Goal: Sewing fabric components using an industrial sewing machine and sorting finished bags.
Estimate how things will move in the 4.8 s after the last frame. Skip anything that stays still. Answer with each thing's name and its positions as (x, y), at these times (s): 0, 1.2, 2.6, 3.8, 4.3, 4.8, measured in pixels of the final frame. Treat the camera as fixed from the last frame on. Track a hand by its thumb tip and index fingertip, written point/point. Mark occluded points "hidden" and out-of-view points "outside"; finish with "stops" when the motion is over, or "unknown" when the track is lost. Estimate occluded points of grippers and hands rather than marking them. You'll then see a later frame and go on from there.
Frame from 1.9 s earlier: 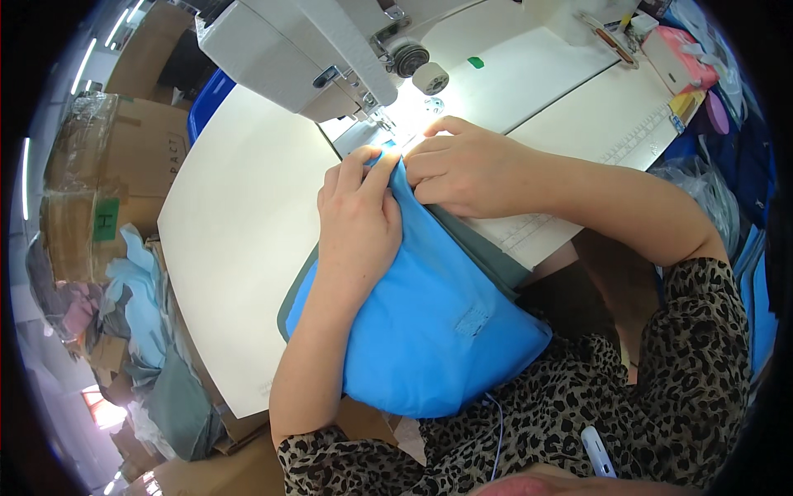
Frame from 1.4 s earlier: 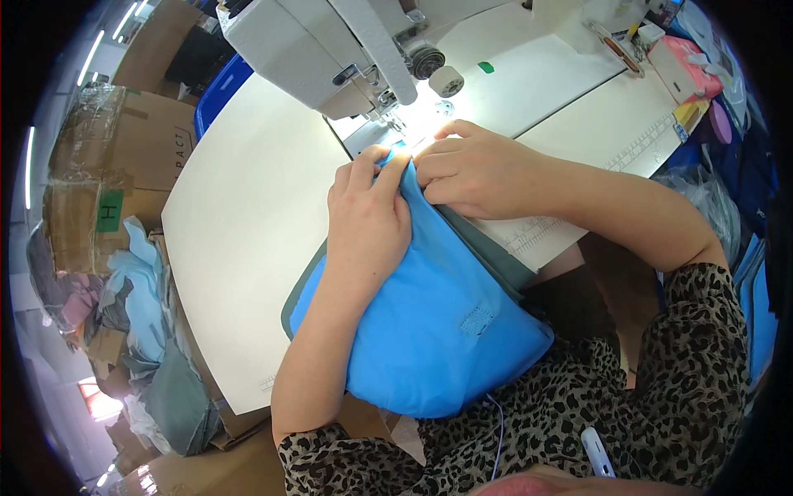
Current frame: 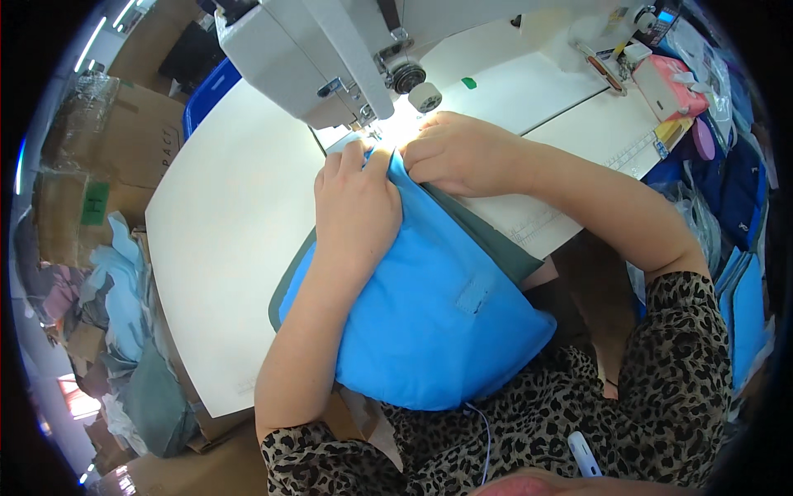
left hand: (378, 178)/(382, 154) (383, 178)/(387, 151) (380, 180)/(377, 155) (374, 215)/(386, 179) (362, 215)/(384, 177) (373, 210)/(391, 173)
right hand: (428, 180)/(425, 176) (432, 179)/(425, 175) (424, 175)/(419, 173) (446, 225)/(428, 231) (442, 227)/(429, 233) (447, 222)/(435, 232)

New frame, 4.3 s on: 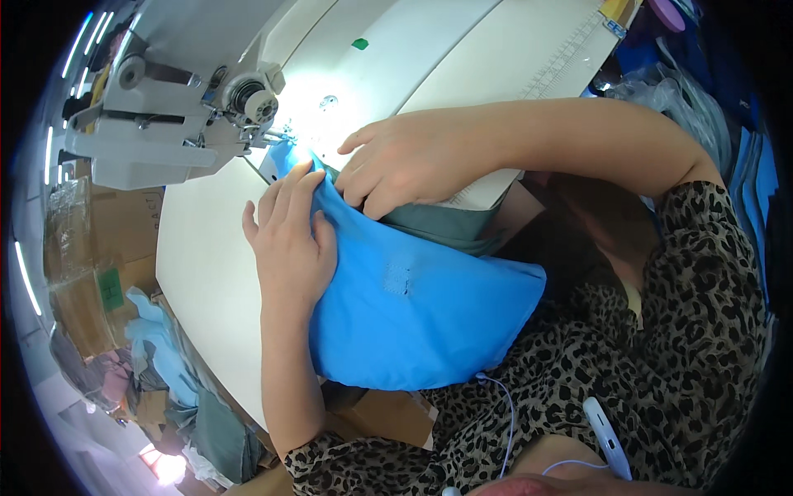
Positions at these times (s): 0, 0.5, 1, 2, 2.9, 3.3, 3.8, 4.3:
blue and green fabric bag piece: (394, 283) (399, 281) (390, 281) (399, 276) (397, 265) (380, 272) (373, 278) (375, 276)
left hand: (313, 217)/(319, 173) (320, 208)/(322, 167) (325, 206)/(325, 168) (342, 189)/(334, 158) (361, 229)/(332, 188) (321, 237)/(314, 198) (333, 242)/(331, 203) (334, 240)/(330, 200)
right hand: (390, 202)/(379, 212) (393, 196)/(385, 209) (391, 196)/(383, 208) (397, 174)/(395, 187) (380, 164)/(371, 166) (378, 179)/(369, 177) (386, 165)/(374, 175) (393, 168)/(384, 178)

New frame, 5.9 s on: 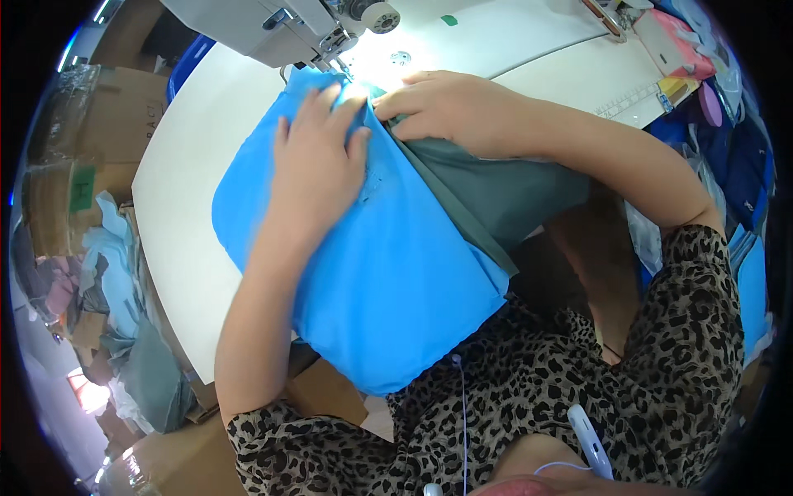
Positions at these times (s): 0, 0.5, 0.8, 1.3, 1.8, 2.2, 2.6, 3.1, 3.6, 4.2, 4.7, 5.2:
blue and green fabric bag piece: (387, 226) (394, 227) (384, 222) (367, 203) (370, 203) (369, 205) (359, 204) (376, 220) (380, 223) (374, 228) (367, 216) (382, 209)
left hand: (359, 135)/(360, 96) (373, 175)/(354, 122) (363, 178)/(347, 121) (353, 191)/(342, 129) (358, 187)/(356, 137) (358, 190)/(349, 136) (320, 189)/(327, 173) (369, 152)/(371, 122) (368, 156)/(378, 117) (373, 160)/(377, 118) (356, 134)/(359, 99) (368, 154)/(370, 115)
right hand: (418, 139)/(399, 138) (444, 131)/(431, 130) (440, 142)/(428, 139) (425, 153)/(406, 151) (441, 139)/(420, 145) (440, 137)/(419, 144) (437, 137)/(417, 146) (438, 146)/(423, 149) (437, 143)/(425, 148) (436, 142)/(428, 145) (421, 122)/(402, 126) (441, 137)/(423, 140)

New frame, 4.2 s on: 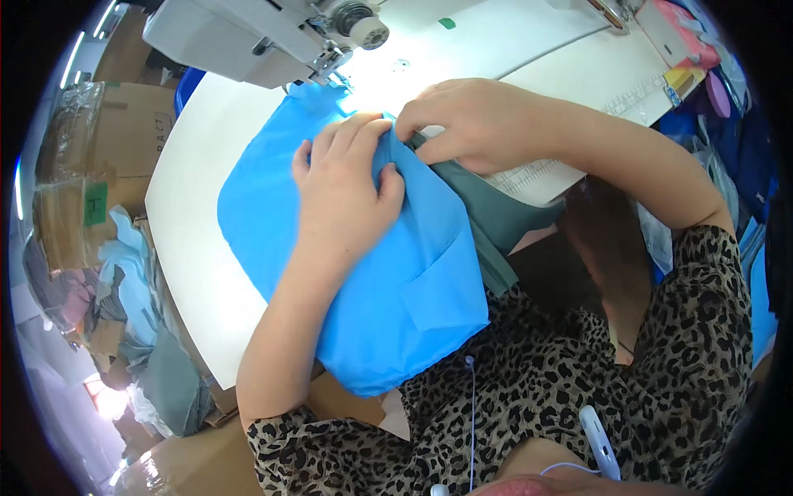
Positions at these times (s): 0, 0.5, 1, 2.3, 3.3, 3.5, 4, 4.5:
blue and green fabric bag piece: (387, 236) (379, 223) (393, 217) (391, 212) (392, 215) (397, 213) (397, 212) (364, 212)
left hand: (383, 169)/(385, 126) (366, 143)/(366, 107) (377, 162)/(378, 124) (349, 176)/(354, 136) (362, 172)/(381, 131) (371, 175)/(394, 130) (368, 173)/(398, 130) (341, 175)/(378, 139)
right hand: (445, 149)/(437, 152) (429, 128)/(411, 133) (450, 144)/(431, 148) (454, 148)/(437, 149) (458, 148)/(442, 146) (458, 156)/(446, 144) (457, 146)/(442, 142) (422, 164)/(427, 158)

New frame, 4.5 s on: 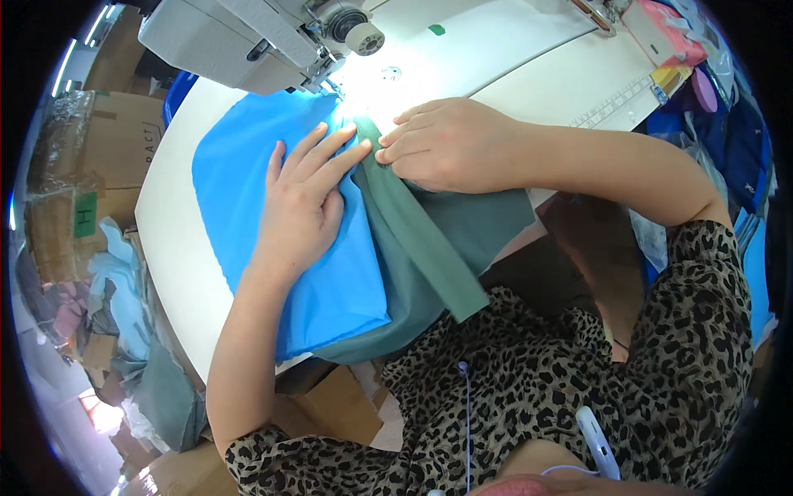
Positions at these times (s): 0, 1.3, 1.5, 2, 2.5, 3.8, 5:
blue and green fabric bag piece: (353, 221) (362, 230) (364, 235) (359, 223) (363, 211) (331, 194) (335, 196)
left hand: (329, 184)/(365, 147) (365, 175)/(374, 142) (369, 180)/(375, 144) (387, 179)/(385, 141) (358, 146)/(360, 114) (385, 256)/(325, 172) (362, 192)/(364, 143)
right hand: (410, 171)/(414, 165) (414, 166)/(424, 162) (414, 168)/(421, 162) (433, 154)/(426, 146) (401, 131)/(393, 122) (431, 162)/(431, 158) (423, 164)/(417, 163)

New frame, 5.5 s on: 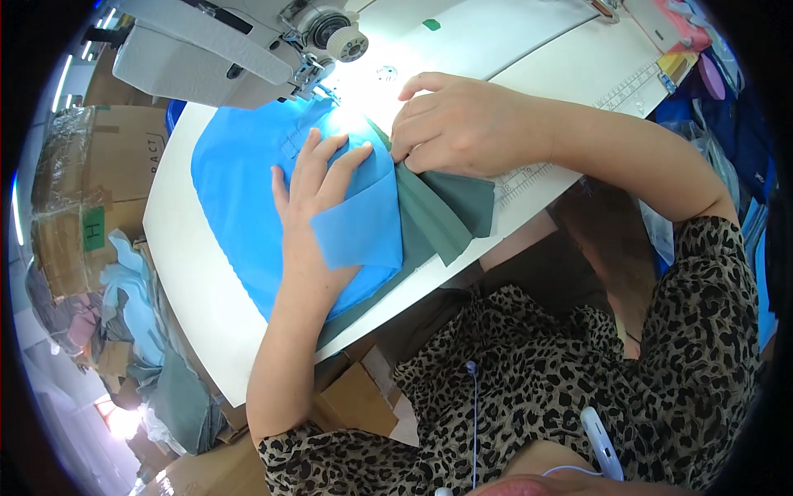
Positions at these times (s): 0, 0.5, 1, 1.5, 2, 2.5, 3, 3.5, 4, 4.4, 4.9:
blue and green fabric bag piece: (335, 201) (335, 202) (334, 205) (332, 206) (332, 206) (304, 190) (290, 184) (294, 186) (290, 187) (285, 187) (281, 192)
left hand: (368, 201)/(364, 151) (370, 198)/(354, 145) (372, 198)/(375, 148) (377, 199)/(378, 147) (375, 191)/(378, 143) (374, 182)/(368, 128) (390, 182)/(362, 133) (367, 190)/(339, 160) (359, 187)/(341, 156) (360, 177)/(363, 150) (369, 178)/(378, 143)
right hand: (426, 165)/(416, 166) (424, 165)/(417, 163) (423, 164)/(414, 163) (425, 160)/(422, 160) (423, 162)/(415, 161) (425, 144)/(404, 143) (419, 130)/(390, 132) (436, 143)/(412, 144) (430, 149)/(408, 142) (428, 149)/(418, 141) (432, 151)/(422, 144)

